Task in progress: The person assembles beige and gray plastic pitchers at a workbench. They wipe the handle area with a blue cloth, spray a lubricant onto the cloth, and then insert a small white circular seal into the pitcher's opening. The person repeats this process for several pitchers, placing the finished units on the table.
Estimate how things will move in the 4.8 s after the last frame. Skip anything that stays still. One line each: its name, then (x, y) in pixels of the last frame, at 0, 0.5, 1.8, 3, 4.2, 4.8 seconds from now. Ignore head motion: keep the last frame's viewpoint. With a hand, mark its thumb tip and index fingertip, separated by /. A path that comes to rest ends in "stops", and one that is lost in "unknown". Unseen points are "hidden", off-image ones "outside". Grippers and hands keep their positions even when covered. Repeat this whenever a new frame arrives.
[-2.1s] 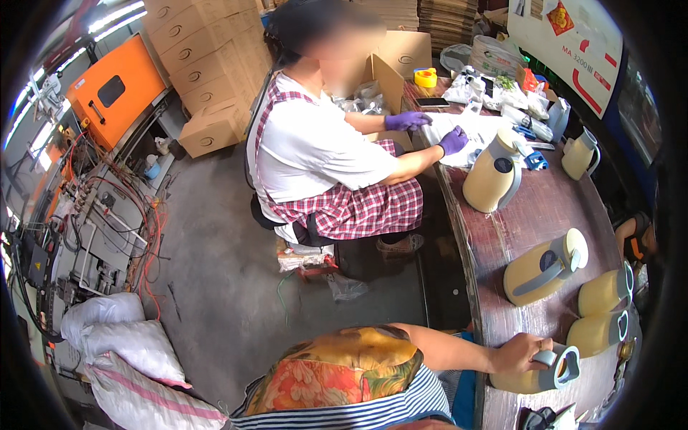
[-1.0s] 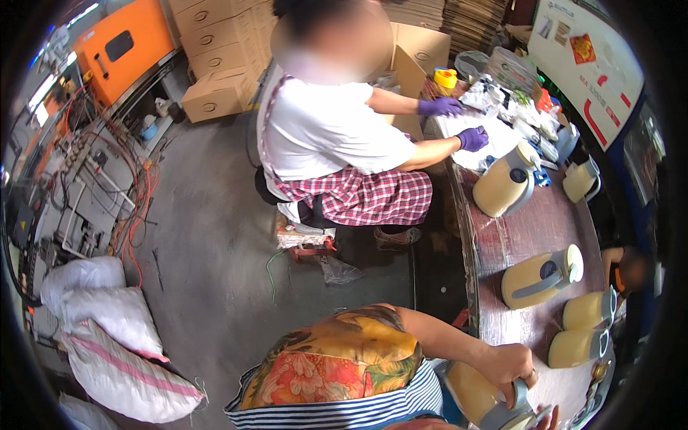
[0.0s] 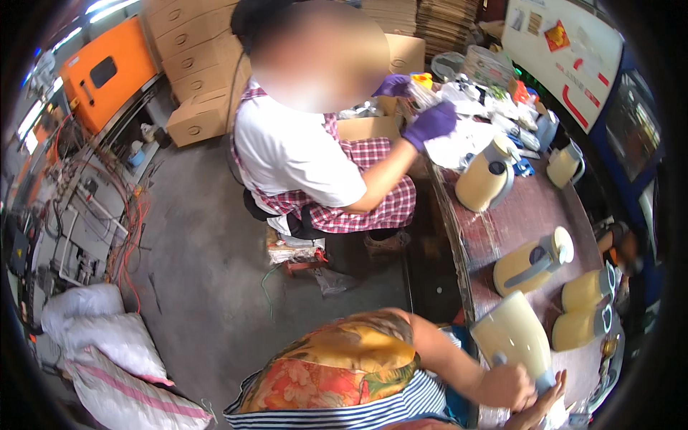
beige pitcher with gray handle: (514, 342) (484, 381) (541, 296) (541, 266) stops
beige pitcher with gray handle: (579, 328) hidden (578, 327) (531, 379) (531, 379) (537, 385)
cream pitcher lid: hidden (530, 416) (574, 282) (570, 245) stops
round tag with gold string: hidden hidden hidden hidden (475, 403) (545, 396)
left hand: (516, 401)/(520, 389) (487, 385)/(502, 374) (537, 308)/(533, 303) (505, 423)/(530, 411) (485, 359)/(486, 366) (537, 388)/(545, 391)
right hand: (556, 387)/(563, 375) outside/(472, 416) (588, 317)/(600, 313) outside (474, 402)/(483, 402) (541, 398)/(559, 391)

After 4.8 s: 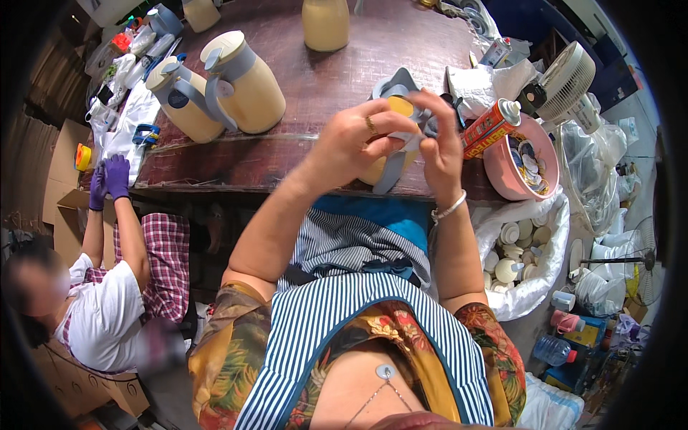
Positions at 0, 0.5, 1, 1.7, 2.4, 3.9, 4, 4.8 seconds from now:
beige pitcher with gray handle: (389, 138) (376, 127) (342, 139) (351, 238) (342, 163) (219, 83) stops
beige pitcher with gray handle: (326, 23) (326, 23) (326, 23) (326, 23) (326, 23) (321, 17) (322, 18) (319, 92)
cream pitcher lid: hidden hidden hidden (428, 231) hidden (194, 50) stops
round tag with gold string: (414, 131) hidden hidden hidden (407, 190) hidden hidden hidden
round tag with gold string: hidden hidden hidden hidden hidden (525, 153) (526, 154) (566, 161)
left hand: (392, 141)/(403, 130) (380, 157)/(354, 131) (319, 153)/(312, 147) (354, 231)/(338, 213) (402, 211)/(395, 209) (333, 9)/outside (339, 4)/outside (320, 88)/(330, 87)
right hand: (410, 143)/(422, 103) (375, 127)/(399, 118) (506, 263)/(520, 261) (403, 291)/(378, 204) (439, 140)/(429, 121) (514, 174)/(518, 168) (515, 176)/(519, 170) (565, 157)/(567, 162)

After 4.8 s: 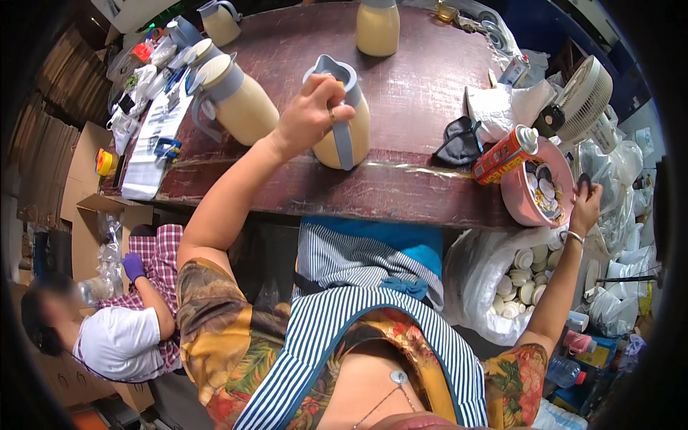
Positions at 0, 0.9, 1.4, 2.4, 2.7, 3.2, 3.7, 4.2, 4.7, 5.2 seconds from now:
beige pitcher with gray handle: (339, 118) (355, 165) (355, 165) (349, 179) (353, 168) (345, 171) (371, 256) (344, 265) (340, 253) (342, 241)
cream pitcher lid: hidden hidden hidden hidden hidden hidden (510, 274) (418, 258) (430, 237) (426, 222)
round tag with gold string: (584, 185) (398, 193) (398, 202) (342, 172) hidden hidden hidden hidden hidden hidden
left hand: (339, 115)/(349, 115) (362, 206)/(365, 208) (355, 209)/(360, 211) (322, 186)/(338, 176) (336, 205)/(306, 182) (301, 180)/(297, 173) (369, 238)/(353, 218) (352, 251)/(342, 228) (370, 238)/(346, 216) (364, 234)/(339, 214)
right hand: (583, 181)/(585, 186) (387, 198)/(398, 190) (388, 208)/(398, 201) (350, 220)/(349, 180) (333, 183)/(343, 170) (524, 281)/(530, 275) (505, 267)/(529, 248) (403, 307)/(377, 295) (405, 272)/(398, 210) (375, 258)/(362, 173)

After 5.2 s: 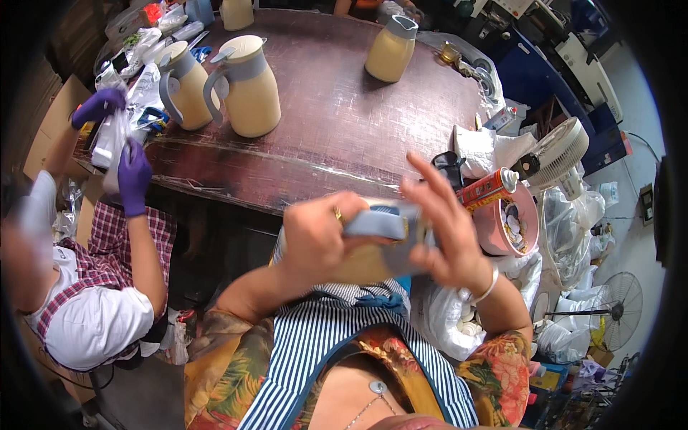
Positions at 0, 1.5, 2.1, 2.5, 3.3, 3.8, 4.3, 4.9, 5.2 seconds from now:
beige pitcher with gray handle: (360, 243) (249, 95) stops
beige pitcher with gray handle: (390, 51) (375, 148) (383, 173) (394, 167) (402, 170) (398, 170) (396, 172) stops
cream pitcher lid: (428, 236) (239, 53) stops
round tag with gold string: hidden hidden hidden hidden (525, 219) (517, 225) (511, 226) (487, 232) (407, 253)
left hand: (386, 237)/(367, 216) (388, 213)/(398, 196) (383, 135)/(393, 150) (385, 200)/(390, 208) (383, 205)/(388, 213) (389, 202)/(392, 210) (392, 211)/(396, 217) (381, 222)/(378, 201) (388, 263)/(391, 251)
right hand: (405, 258)/(405, 183) (436, 142)/(407, 123) (440, 162)/(442, 141) (537, 221)/(536, 219) (531, 216)/(531, 214) (522, 227)/(524, 213) (520, 216)/(524, 212) (495, 232)/(494, 224) (417, 250)/(420, 244)

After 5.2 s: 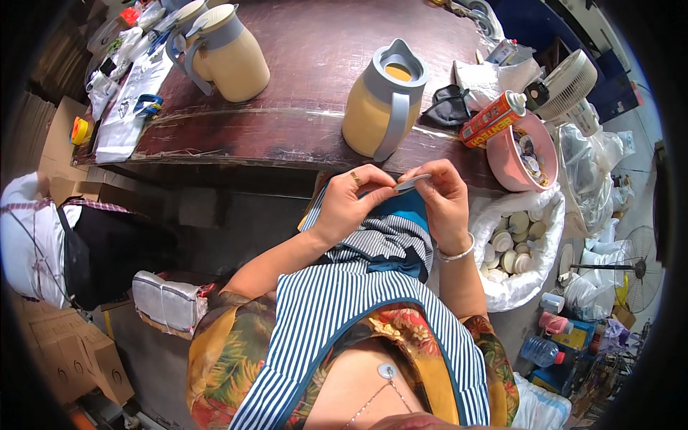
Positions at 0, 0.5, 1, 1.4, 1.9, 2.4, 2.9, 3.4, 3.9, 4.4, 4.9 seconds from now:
beige pitcher with gray handle: (384, 104) (384, 104) (378, 101) (390, 102) (360, 120) (364, 122) (369, 125) (395, 142) (322, 170) (326, 172) (330, 128)
cream pitcher lid: hidden hidden hidden hidden hidden hidden hidden (513, 187) (385, 157) (404, 126) (394, 134)
round tag with gold string: (412, 182) (428, 124) (376, 87) hidden hidden hidden hidden hidden hidden hidden (367, 116)
left hand: (391, 195)/(394, 182) (348, 112)/(349, 102) (371, 73)/(388, 72) (374, 105)/(358, 90) (323, 115)/(314, 102) (327, 120)/(320, 107) (328, 122)/(324, 108) (378, 159)/(365, 133) (334, 188)/(318, 150) (365, 157)/(345, 124) (392, 141)/(383, 137)
right hand: (422, 178)/(425, 170) (426, 133)/(428, 128) (385, 123)/(403, 91) (380, 101)/(404, 77) (470, 239)/(472, 238) (476, 239)/(476, 237) (476, 240)/(480, 232) (510, 207)/(536, 189) (388, 189)/(365, 145) (391, 124)/(366, 88) (411, 70)/(409, 52)

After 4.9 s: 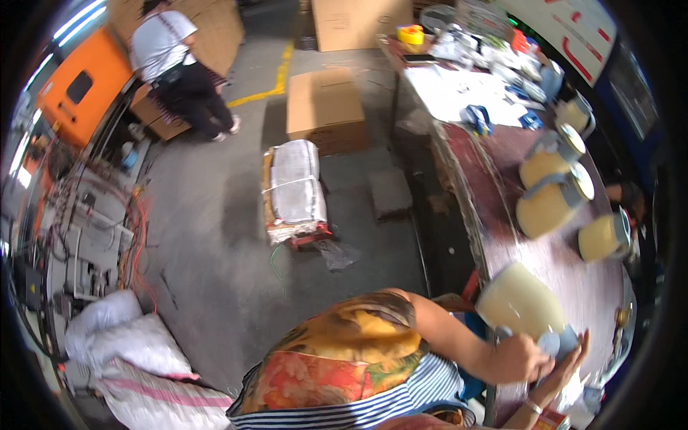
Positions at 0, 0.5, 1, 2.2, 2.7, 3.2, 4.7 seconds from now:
beige pitcher with gray handle: (525, 312) (517, 340) (549, 238) (542, 183) stops
beige pitcher with gray handle: (603, 236) (603, 236) (603, 236) (555, 270) (534, 325) (543, 334) (539, 333)
cream pitcher lid: (549, 370) (551, 375) (576, 219) (568, 155) stops
round tag with gold string: hidden hidden hidden hidden hidden outside (488, 363)
left hand: (539, 366)/(539, 359) (530, 354)/(545, 327) (550, 228)/(545, 214) (583, 292)/(575, 301) (535, 326)/(527, 327) (530, 353)/(522, 350) (496, 314)/(499, 317)
right hand: (578, 347)/(586, 334) (533, 378)/(562, 344) (545, 302)/(566, 289) (589, 382)/(588, 380) (537, 427)/(538, 427) outside (490, 367)/(493, 363)

